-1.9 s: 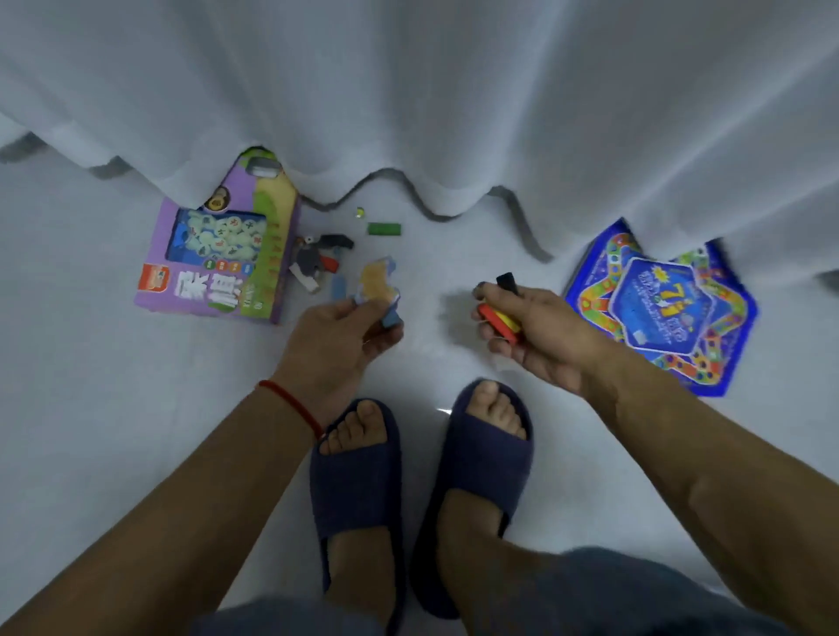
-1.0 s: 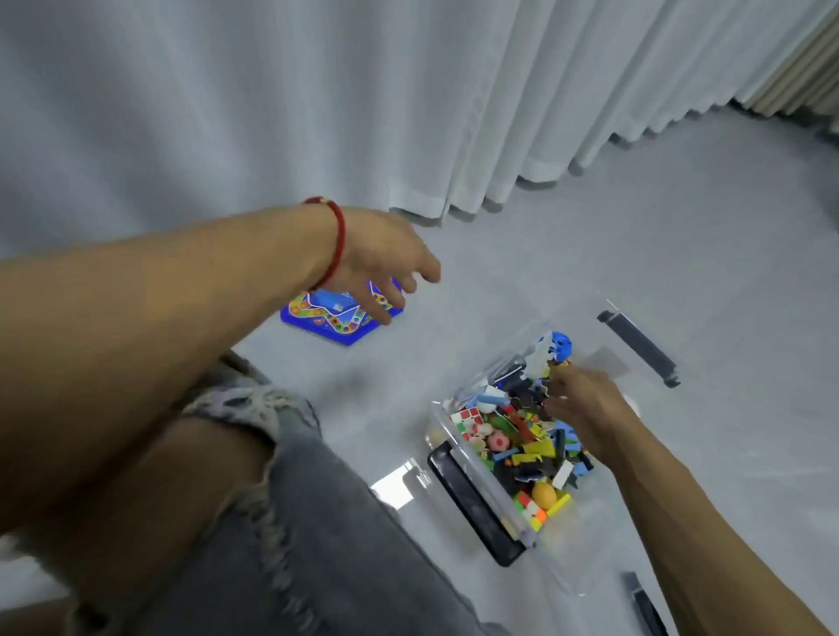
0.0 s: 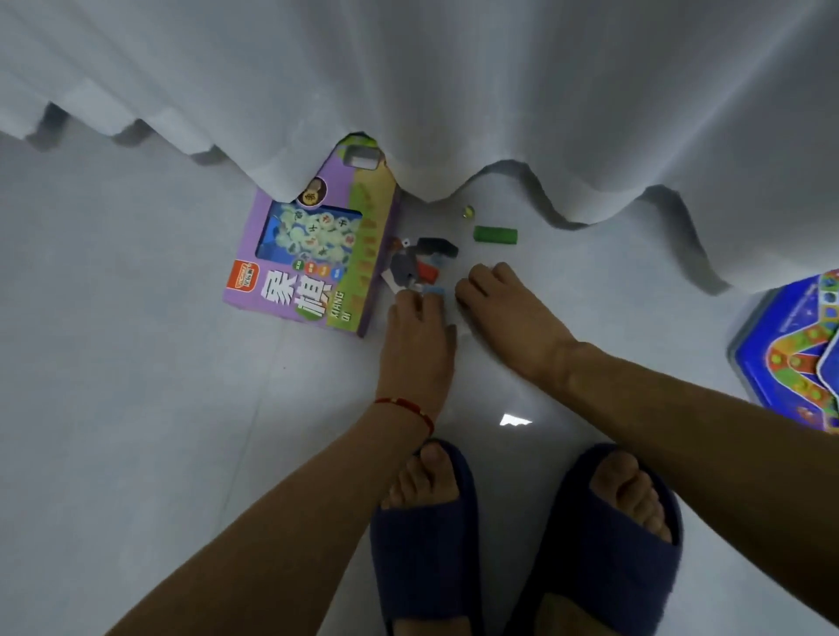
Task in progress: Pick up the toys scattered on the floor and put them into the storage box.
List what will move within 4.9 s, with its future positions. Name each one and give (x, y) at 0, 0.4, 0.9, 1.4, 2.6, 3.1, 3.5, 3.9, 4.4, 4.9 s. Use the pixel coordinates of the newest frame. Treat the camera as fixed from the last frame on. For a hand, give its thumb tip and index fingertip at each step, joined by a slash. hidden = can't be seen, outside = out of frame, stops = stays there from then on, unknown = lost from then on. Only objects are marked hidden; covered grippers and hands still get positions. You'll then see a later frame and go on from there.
light blue block: (430, 291) (436, 304) (428, 315) (396, 328) (409, 353) (750, 300) hidden hidden hidden hidden
green block: (496, 235) (485, 243) (417, 322) (386, 338) (402, 367) outside hidden hidden hidden hidden
black curved block: (437, 247) (437, 247) (437, 247) (429, 244) (426, 357) outside hidden hidden hidden hidden
yellow-green marble: (468, 212) (468, 212) hidden hidden hidden outside hidden hidden hidden hidden
bunch of red, white and grey blocks with a die: (406, 269) (406, 269) (406, 269) (406, 269) (406, 269) (406, 269) (406, 269) (406, 269) (406, 269) (390, 276)
left hand: (446, 329)/(435, 302) (431, 311)/(440, 302) (421, 287)/(442, 289) (384, 302)/(412, 304) (406, 332)/(439, 330) outside unknown
right hand: (493, 319)/(474, 304) (506, 245)/(499, 235) (463, 231)/(455, 215) (429, 245)/(432, 228) (497, 268)/(503, 272) outside unknown

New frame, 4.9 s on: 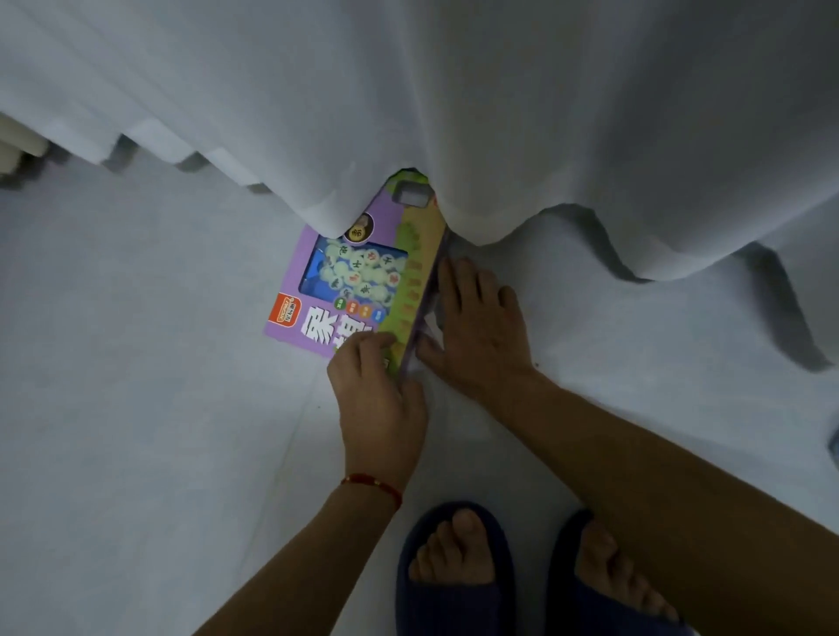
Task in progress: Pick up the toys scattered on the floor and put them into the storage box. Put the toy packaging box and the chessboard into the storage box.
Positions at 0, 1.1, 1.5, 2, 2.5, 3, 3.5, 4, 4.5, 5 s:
bunch of red, white and grey blocks with a die: (433, 319) (618, 374) (770, 419) hidden hidden hidden hidden hidden hidden hidden
purple xiangqi toy box: (359, 275) (359, 275) (359, 275) (359, 275) (359, 275) (359, 275) (361, 272) (361, 271) (403, 315) hidden
left hand: (410, 373)/(387, 342) (438, 379)/(433, 337) (556, 408)/(572, 380) unknown
right hand: (423, 323)/(456, 266) (504, 269)/(507, 286) (749, 354)/(731, 374) unknown

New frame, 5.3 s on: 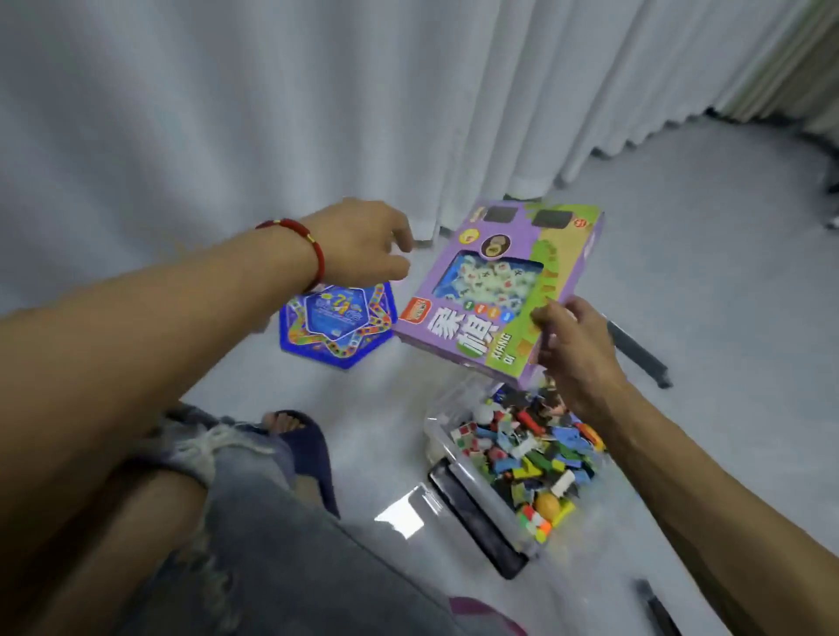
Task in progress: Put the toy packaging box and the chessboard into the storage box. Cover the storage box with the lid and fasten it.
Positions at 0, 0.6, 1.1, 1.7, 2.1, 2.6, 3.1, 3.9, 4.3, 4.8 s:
purple xiangqi toy box: (499, 287) (527, 445) (525, 421) (525, 421) (525, 421) (525, 421) (525, 421) (525, 421) hidden hidden
blue hexagonal chessboard: (337, 313) (337, 313) (340, 311) (351, 303) (483, 302) (560, 405) (547, 424) (565, 429) (552, 422) (552, 422)
clear lid with black handle: (658, 610) (658, 610) (658, 610) (658, 610) (658, 610) (658, 610) outside outside (609, 397) (573, 402)
left hand: (406, 260)/(411, 246) (421, 271)/(423, 263) (294, 263)/(296, 268) (266, 263)/(255, 272) (428, 276)/(412, 277) (531, 379)/(526, 355) (526, 450)/(538, 421) (572, 409)/(585, 370) (506, 355)/(491, 337) (456, 388)/(495, 342)
right hand: (537, 316)/(538, 309) (540, 381)/(534, 362) (345, 337)/(357, 345) (371, 305)/(373, 306) (566, 337)/(557, 332) (764, 531)/(743, 514) outside outside (611, 378)/(620, 395) (644, 415)/(695, 417)

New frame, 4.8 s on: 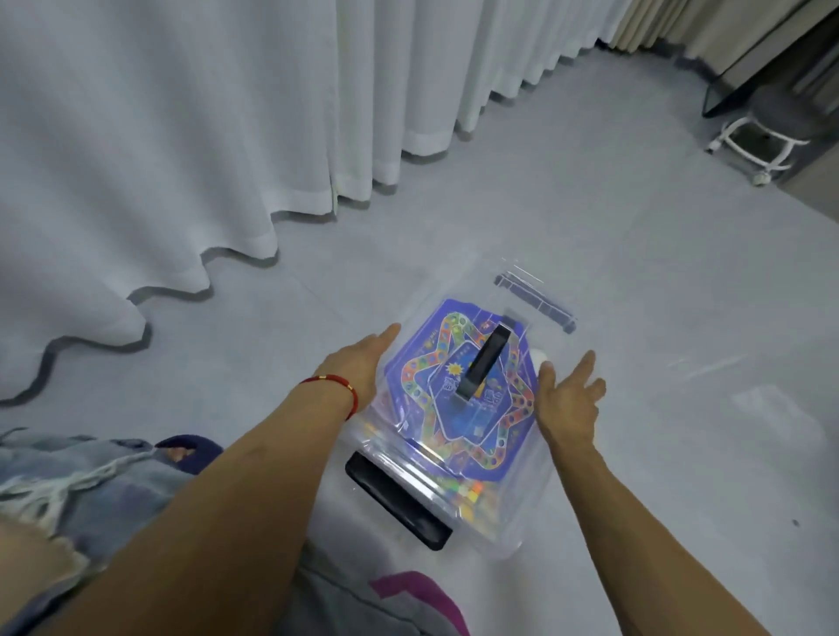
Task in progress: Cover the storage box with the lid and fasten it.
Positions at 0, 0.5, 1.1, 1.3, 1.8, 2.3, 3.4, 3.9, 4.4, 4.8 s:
blue hexagonal chessboard: (460, 388) (465, 389) (381, 318) (381, 318) (381, 318) (378, 318) outside hidden hidden hidden
clear lid with black handle: (481, 365) (487, 375) (393, 305) (392, 306) (392, 306) (392, 306) outside hidden hidden hidden
clear storage box with black latches: (461, 409) (466, 410) (387, 327) (387, 327) (387, 327) (384, 324) outside hidden hidden hidden
left hand: (358, 374)/(394, 319) (368, 373)/(383, 330) (399, 375)/(387, 325) (400, 377)/(389, 326) (296, 298)/(272, 273) (283, 300)/(254, 307) unknown
right hand: (548, 365)/(593, 358) (569, 391)/(576, 405) (484, 345)/(479, 363) (492, 296)/(521, 327) (499, 297)/(517, 314) (502, 297)/(521, 312) outside unknown

